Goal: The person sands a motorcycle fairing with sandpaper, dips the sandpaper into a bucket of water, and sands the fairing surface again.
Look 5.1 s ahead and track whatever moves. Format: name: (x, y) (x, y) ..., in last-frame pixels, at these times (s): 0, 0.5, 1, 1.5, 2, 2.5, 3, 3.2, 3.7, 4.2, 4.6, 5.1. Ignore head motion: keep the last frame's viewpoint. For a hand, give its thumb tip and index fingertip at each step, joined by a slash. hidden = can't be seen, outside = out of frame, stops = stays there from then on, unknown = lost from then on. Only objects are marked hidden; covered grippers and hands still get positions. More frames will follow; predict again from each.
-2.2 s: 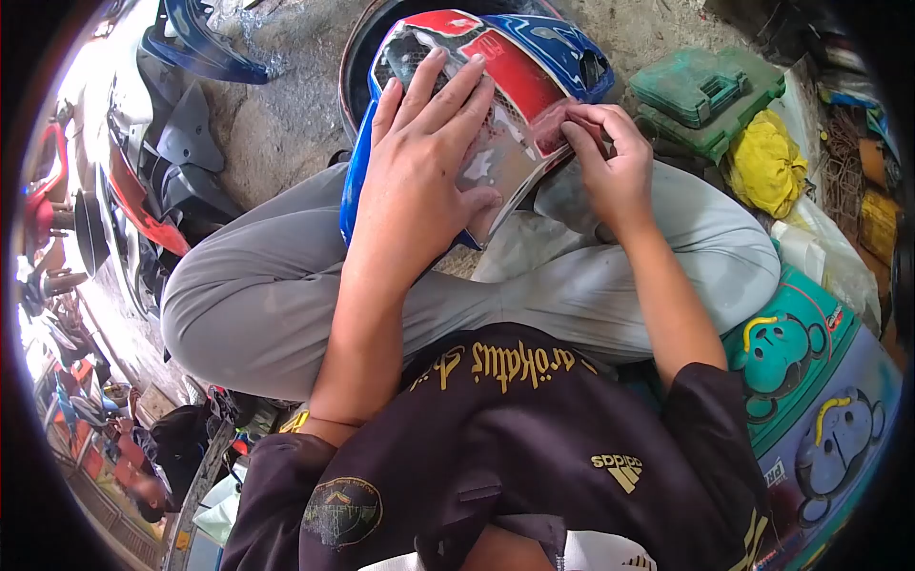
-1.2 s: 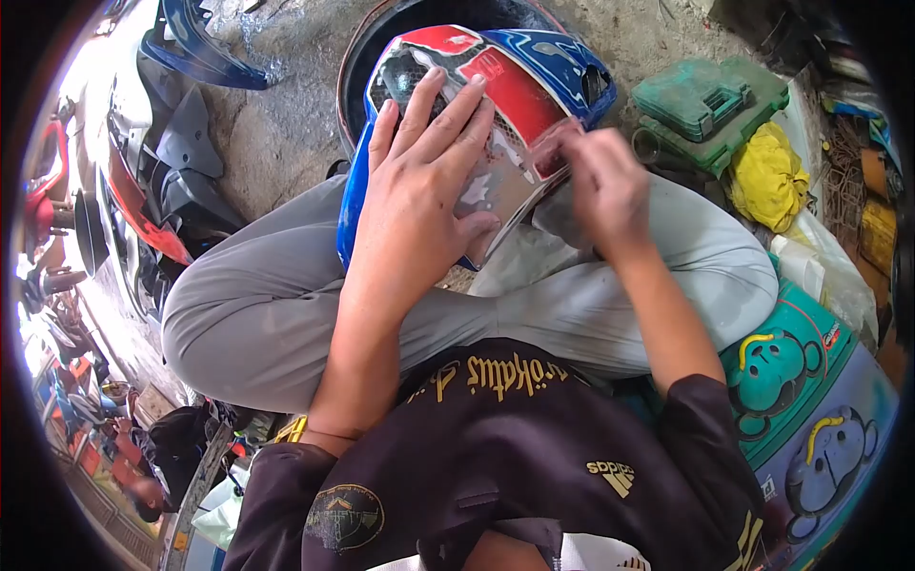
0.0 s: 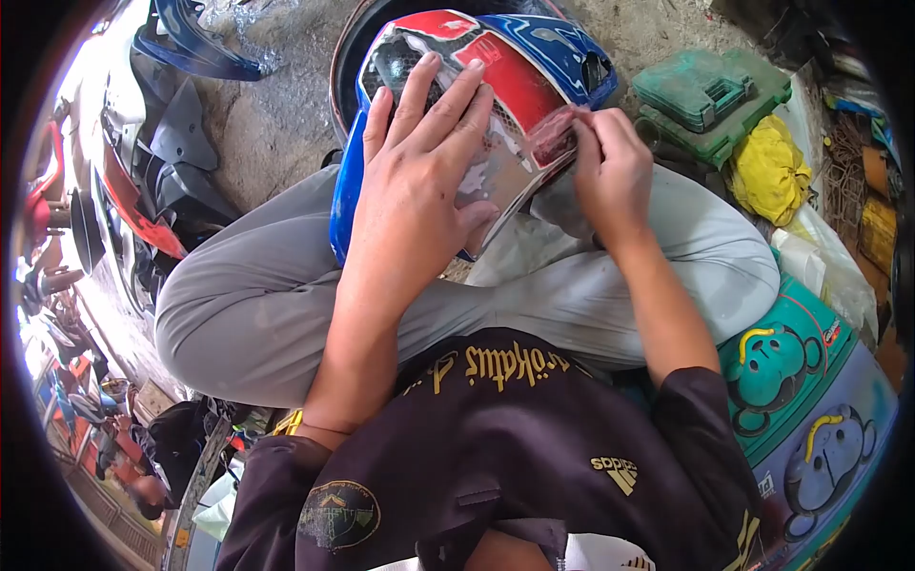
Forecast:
small reddish sandpaper piece: (576, 121) (543, 147) (546, 147) (576, 124) (567, 128) (543, 147) (575, 123) (565, 127) (589, 119) (553, 139) (538, 148) (581, 122)
right hand: (580, 122)/(575, 116) (553, 136)/(551, 134) (552, 137)/(554, 141) (581, 124)/(576, 122) (570, 132)/(565, 128) (553, 140)/(544, 138) (580, 117)/(575, 111) (576, 123)/(568, 117) (586, 111)/(583, 105) (574, 123)/(565, 115) (551, 141)/(542, 134) (566, 130)/(563, 126)

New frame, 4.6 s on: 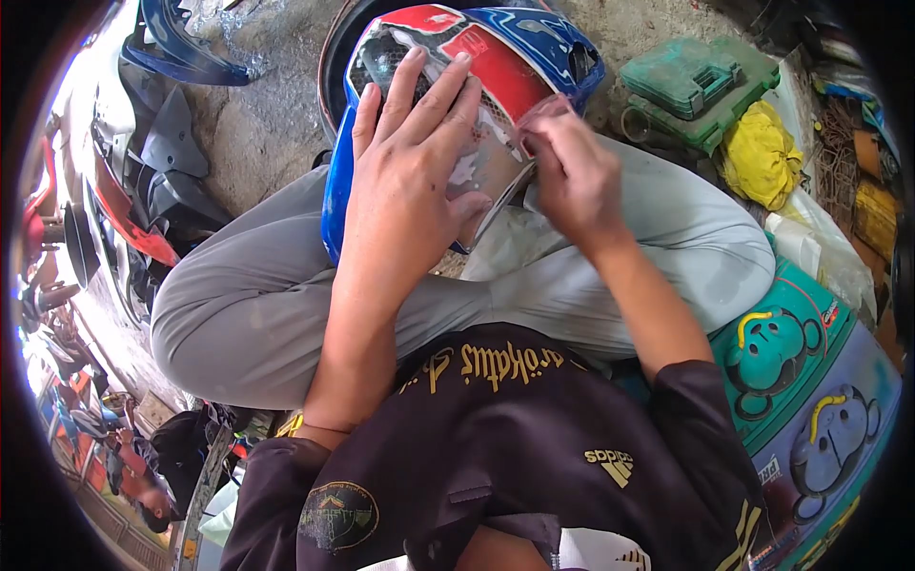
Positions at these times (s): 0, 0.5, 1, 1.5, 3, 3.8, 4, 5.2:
small reddish sandpaper piece: (528, 137) (569, 110) (532, 136) (527, 132) (536, 133) (557, 104) (546, 111) (595, 114)
right hand: (540, 130)/(531, 123) (555, 119)/(552, 115) (545, 121)/(540, 115) (534, 134)/(528, 125) (554, 127)/(549, 119) (565, 117)/(560, 104) (555, 125)/(547, 110) (582, 114)/(595, 109)

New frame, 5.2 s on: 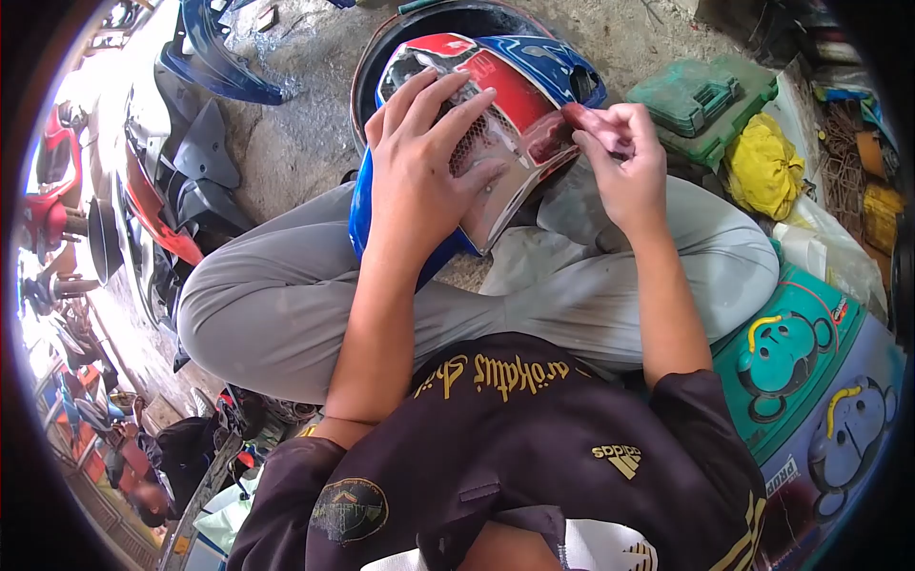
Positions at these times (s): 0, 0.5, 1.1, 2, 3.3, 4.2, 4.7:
small reddish sandpaper piece: (592, 126) (565, 151) (556, 147) (559, 118) (565, 126) (579, 122) (585, 122)
right hand: (581, 127)/(592, 122) (565, 135)/(562, 122) (560, 124)/(577, 135) (564, 129)/(561, 117) (579, 123)/(567, 115) (566, 118)/(565, 98) (571, 118)/(579, 95)

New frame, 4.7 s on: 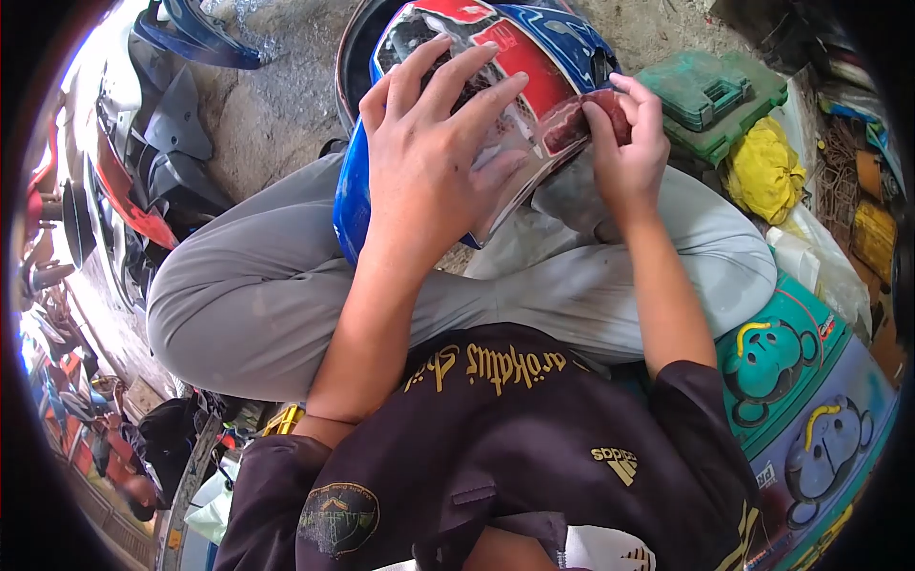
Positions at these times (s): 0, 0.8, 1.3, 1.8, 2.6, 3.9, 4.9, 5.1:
small reddish sandpaper piece: (606, 111) (599, 120) (608, 123) (584, 130) (583, 123) (589, 113) (569, 118) (568, 118)
right hand: (591, 104)/(603, 81) (581, 111)/(588, 105) (598, 110)/(600, 107) (576, 127)/(577, 109) (586, 118)/(583, 106) (586, 117)/(578, 108) (578, 116)/(574, 110) (578, 116)/(575, 112)

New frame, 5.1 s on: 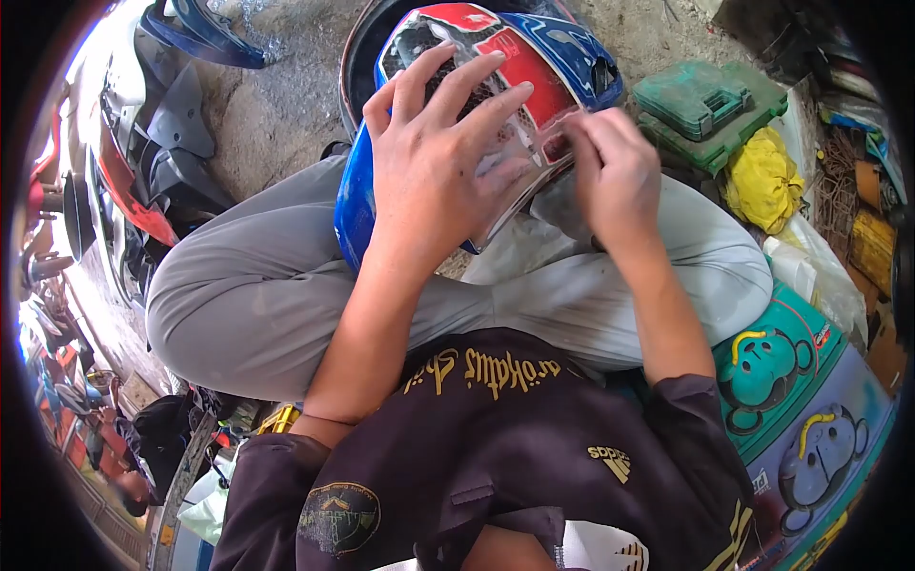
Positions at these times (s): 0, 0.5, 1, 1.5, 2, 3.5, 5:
small reddish sandpaper piece: (568, 127) (590, 118) (568, 128) (575, 123) (595, 112) (583, 122) (588, 121)
right hand: (577, 125)/(575, 121) (584, 120)/(581, 114) (574, 120)/(572, 120) (578, 114)/(575, 124) (595, 99)/(590, 109) (571, 119)/(568, 112) (596, 119)/(590, 110)

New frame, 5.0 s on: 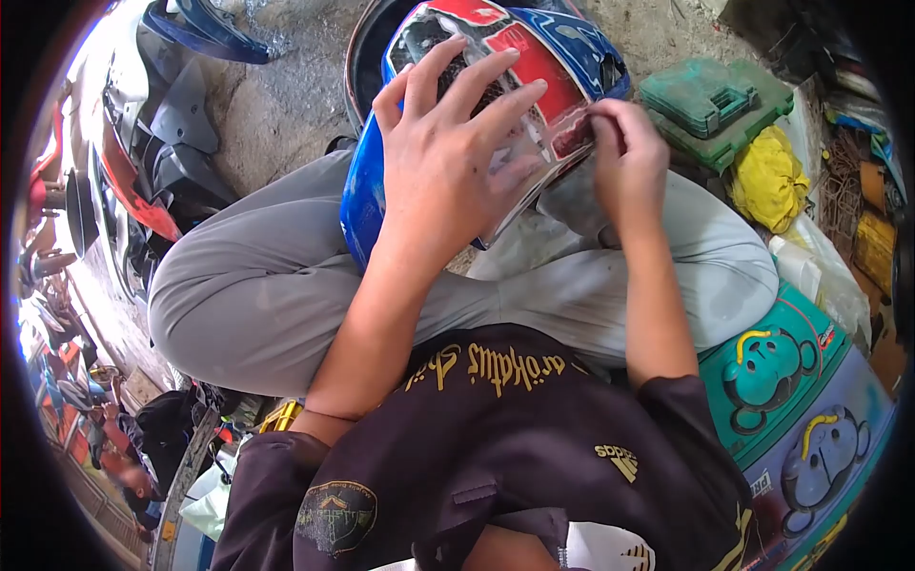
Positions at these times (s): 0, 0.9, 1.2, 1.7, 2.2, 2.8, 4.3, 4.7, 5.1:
small reddish sandpaper piece: (596, 117) (587, 120) (594, 118) (601, 112) (584, 124) (595, 112) (564, 136) (580, 122) (544, 145)
right hand: (604, 115)/(599, 105) (598, 118)/(591, 105) (602, 116)/(593, 103) (604, 115)/(594, 104) (594, 123)/(586, 114) (599, 115)/(591, 106) (577, 137)/(566, 130) (588, 129)/(580, 114) (565, 157)/(548, 143)

